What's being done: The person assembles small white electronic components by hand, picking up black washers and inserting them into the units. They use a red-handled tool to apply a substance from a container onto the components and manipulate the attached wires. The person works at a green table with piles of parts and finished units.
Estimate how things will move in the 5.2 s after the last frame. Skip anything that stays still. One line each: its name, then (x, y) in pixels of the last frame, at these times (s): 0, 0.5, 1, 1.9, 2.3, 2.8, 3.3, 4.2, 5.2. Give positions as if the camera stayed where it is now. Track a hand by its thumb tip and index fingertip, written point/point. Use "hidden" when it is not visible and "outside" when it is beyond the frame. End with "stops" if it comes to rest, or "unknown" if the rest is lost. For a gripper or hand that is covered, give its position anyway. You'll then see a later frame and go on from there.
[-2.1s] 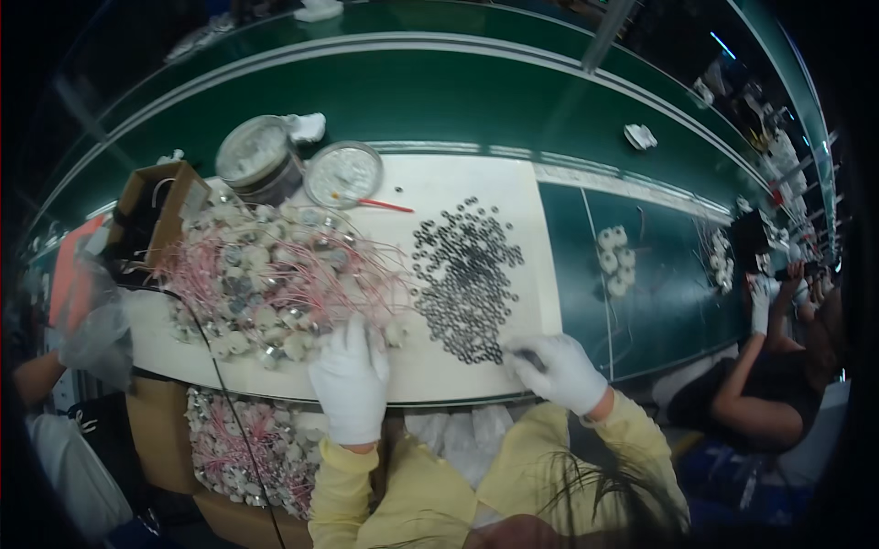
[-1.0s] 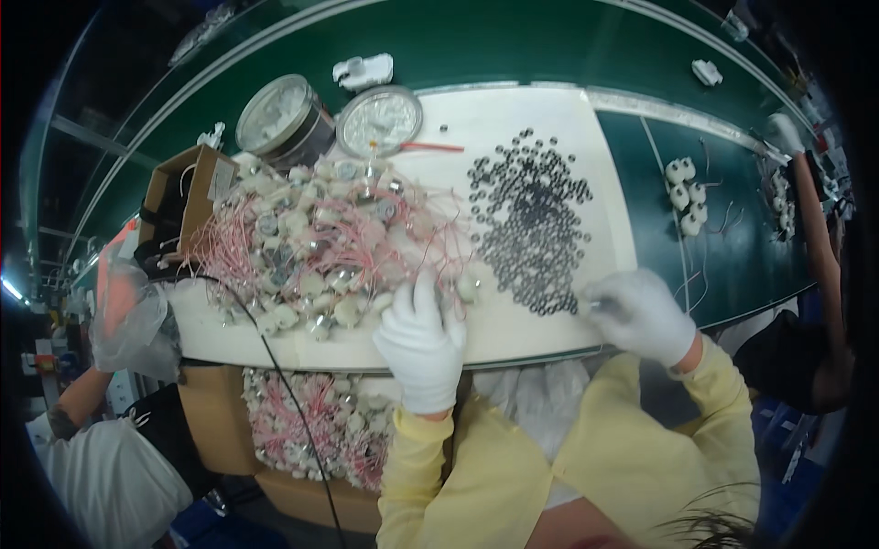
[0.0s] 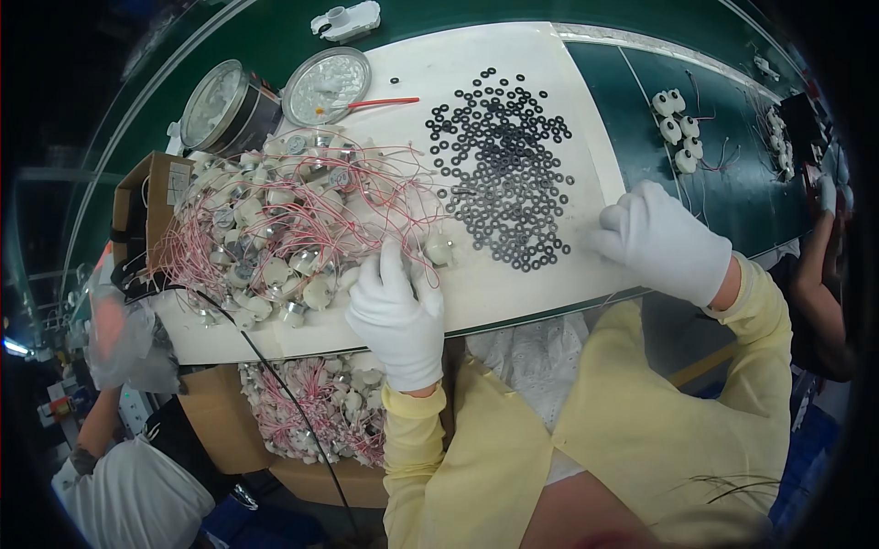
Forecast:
white round component with pink wires: (591, 236) (615, 202) (654, 209) (655, 192) (671, 162) stops
white round component with pink wires: hidden hidden hidden hidden (359, 295) (556, 319) (629, 346) (637, 231) (601, 244)
left hand: (413, 265)/(386, 239) (405, 269)/(387, 239) (397, 275)/(376, 243) (409, 279)/(389, 252) (371, 278)/(344, 260) (527, 315)/(502, 255) (573, 346)/(603, 283) (439, 247)/(431, 223) (437, 241)/(413, 221)
right hand: (618, 246)/(610, 239) (638, 209)/(620, 199) (654, 218)/(655, 193) (654, 206)/(658, 187) (690, 193)/(699, 151) (522, 385)/(527, 279) (610, 384)/(603, 331) (621, 268)/(614, 222) (595, 226)/(588, 226)

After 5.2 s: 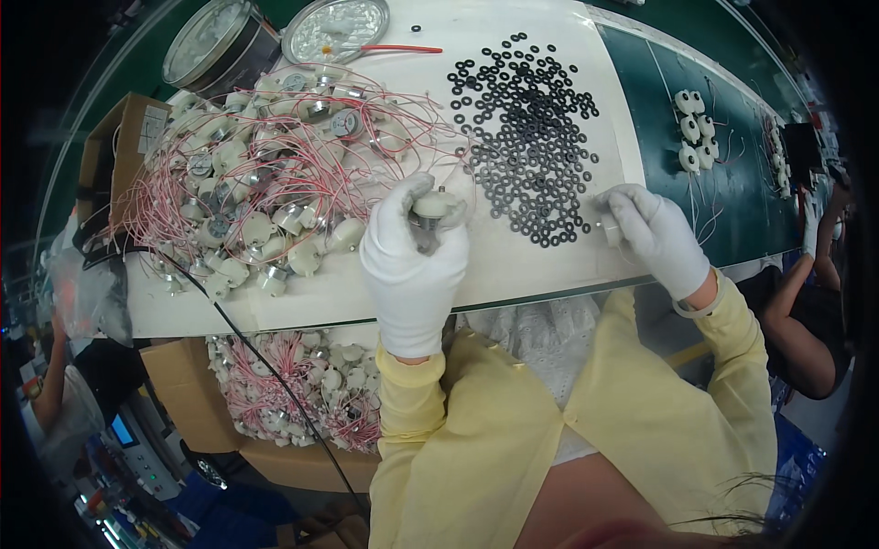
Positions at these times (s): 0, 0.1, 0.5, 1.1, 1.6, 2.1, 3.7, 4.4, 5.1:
white round component with pink wires: (611, 228) (608, 228) (615, 238) (597, 233) (624, 247) (701, 179) stops
white round component with pink wires: (434, 210) (435, 208) (440, 207) (440, 207) (441, 208) (420, 212) (417, 195) (429, 296) (685, 205)
left hand: (448, 205)/(422, 181) (449, 204)/(422, 180) (455, 202)/(428, 178) (456, 200)/(427, 177) (454, 201)/(427, 179) (434, 203)/(412, 187) (434, 202)/(420, 185) (446, 288)/(387, 246) (493, 172)/(478, 103)
right hand: (611, 208)/(601, 209) (607, 211)/(597, 212) (619, 241)/(606, 212) (588, 229)/(597, 213) (610, 242)/(631, 235) (669, 207)/(673, 200) unknown

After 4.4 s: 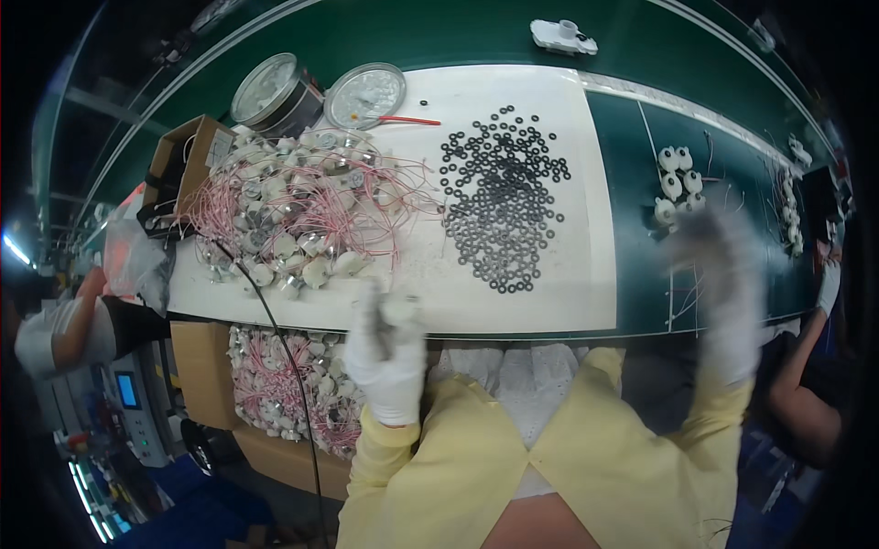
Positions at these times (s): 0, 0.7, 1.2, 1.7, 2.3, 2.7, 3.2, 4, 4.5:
white round component with pink wires: (400, 313) (630, 253) (655, 303) (616, 261) (603, 226) (580, 222) (592, 239) stops
white round component with pink wires: hidden hidden hidden (352, 156) (314, 268) (410, 304) stops
left hand: (414, 310)/(372, 268) (436, 218)/(419, 169) (397, 165)/(383, 168) (393, 169)/(382, 173) (350, 232)/(342, 219) (417, 296)/(413, 289) (426, 290)/(416, 289) (418, 286)/(415, 284) (415, 288)/(414, 284)
right hand: (701, 265)/(748, 186) (656, 220)/(599, 186) (665, 278)/(630, 281) (598, 266)/(610, 247) (601, 217)/(591, 214) (585, 221)/(579, 212) (585, 252)/(599, 232) (606, 254)/(603, 234) (601, 257)/(601, 233)

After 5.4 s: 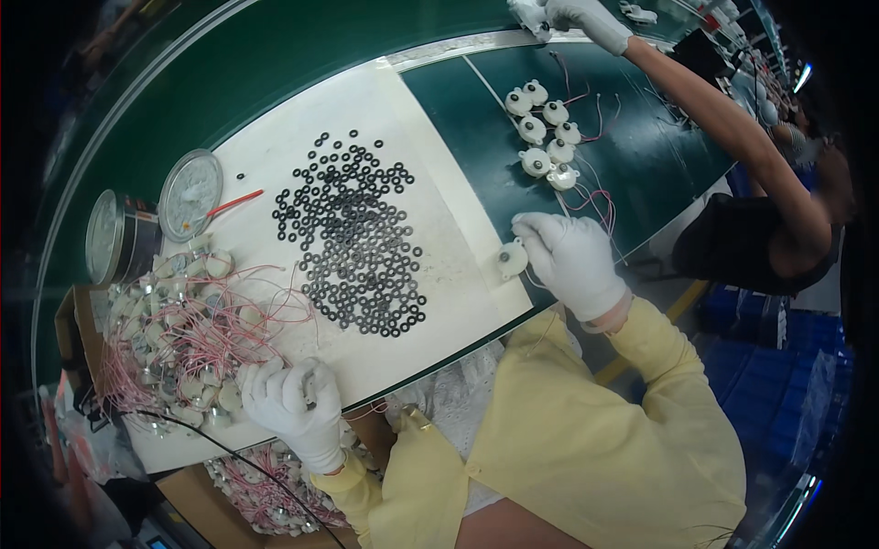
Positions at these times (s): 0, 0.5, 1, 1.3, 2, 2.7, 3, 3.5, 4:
white round component with pink wires: (511, 258) (544, 194) (544, 194) (544, 194) (544, 194) (544, 194) (544, 194) (544, 194) hidden
white round component with pink wires: (313, 386) (306, 407) (419, 319) (496, 256) (444, 241) (461, 257) (457, 252) (507, 244) (534, 187)
white round component with pink wires: hidden hidden hidden hidden (322, 348) (319, 368) (306, 370) (286, 378) (275, 371)
left hand: (312, 370)/(306, 370) (301, 390)/(300, 381) (486, 349)/(476, 341) (265, 372)/(243, 359) (326, 353)/(303, 325) (319, 362)/(300, 345) (314, 355)/(275, 331) (292, 353)/(242, 337) (280, 352)/(239, 340)
right hand: (521, 234)/(522, 224) (567, 203)/(570, 175) (503, 292)/(446, 361) (482, 257)/(482, 248) (452, 237)/(440, 219) (470, 253)/(460, 237) (469, 258)/(457, 239) (541, 278)/(524, 253) (522, 190)/(522, 156)

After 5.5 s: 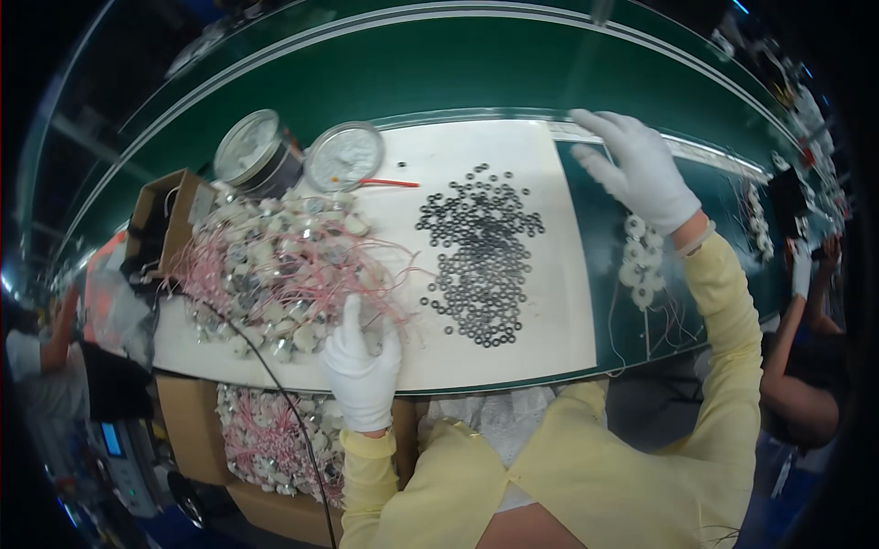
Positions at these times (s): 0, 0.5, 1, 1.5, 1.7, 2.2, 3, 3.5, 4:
red-handled brush: (383, 183) (366, 173) (357, 147) (362, 138) (368, 138) (369, 130) (368, 127) (465, 98) (690, 191)
left hand: (384, 324)/(354, 297) (396, 323)/(364, 297) (402, 324)/(371, 297) (402, 325)/(373, 299) (401, 326)/(373, 300) (401, 326)/(372, 300) (399, 326)/(371, 300) (390, 324)/(362, 298) (363, 329)/(338, 301)
right hand: (575, 156)/(572, 122) (397, 179)/(389, 169) (359, 129)/(362, 132) (357, 132)/(362, 131) (362, 133)/(372, 131) (358, 121)/(374, 125) (358, 114)/(377, 123) (468, 62)/(464, 89) (701, 171)/(686, 177)

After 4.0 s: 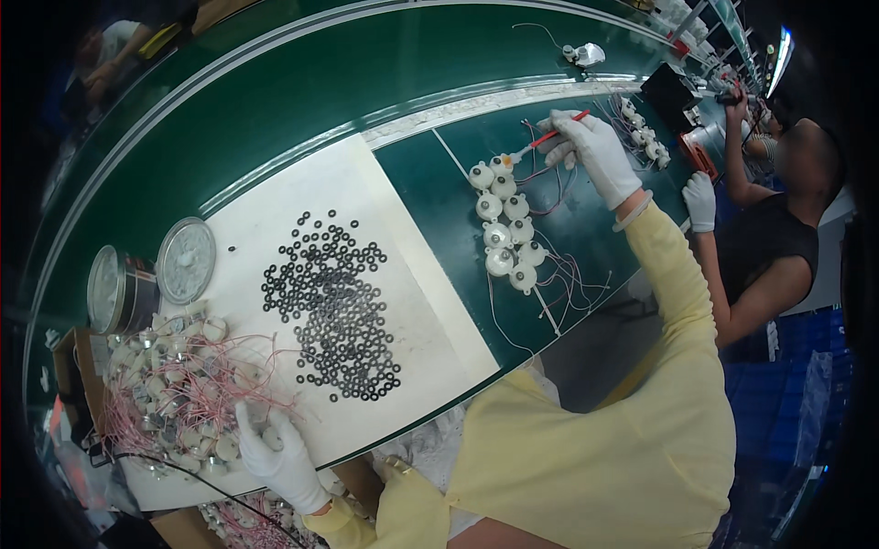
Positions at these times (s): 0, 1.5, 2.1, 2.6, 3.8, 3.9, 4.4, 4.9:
red-handled brush: (545, 139) (541, 137) (515, 140) (525, 145) (523, 176) (525, 177) (552, 179) (556, 184)
right hand: (553, 112)/(539, 123) (543, 118)/(530, 127) (518, 122)/(503, 130) (530, 125)/(514, 135) (524, 158)/(506, 167) (527, 158)/(509, 166) (559, 161)/(541, 165) (566, 165)/(550, 173)

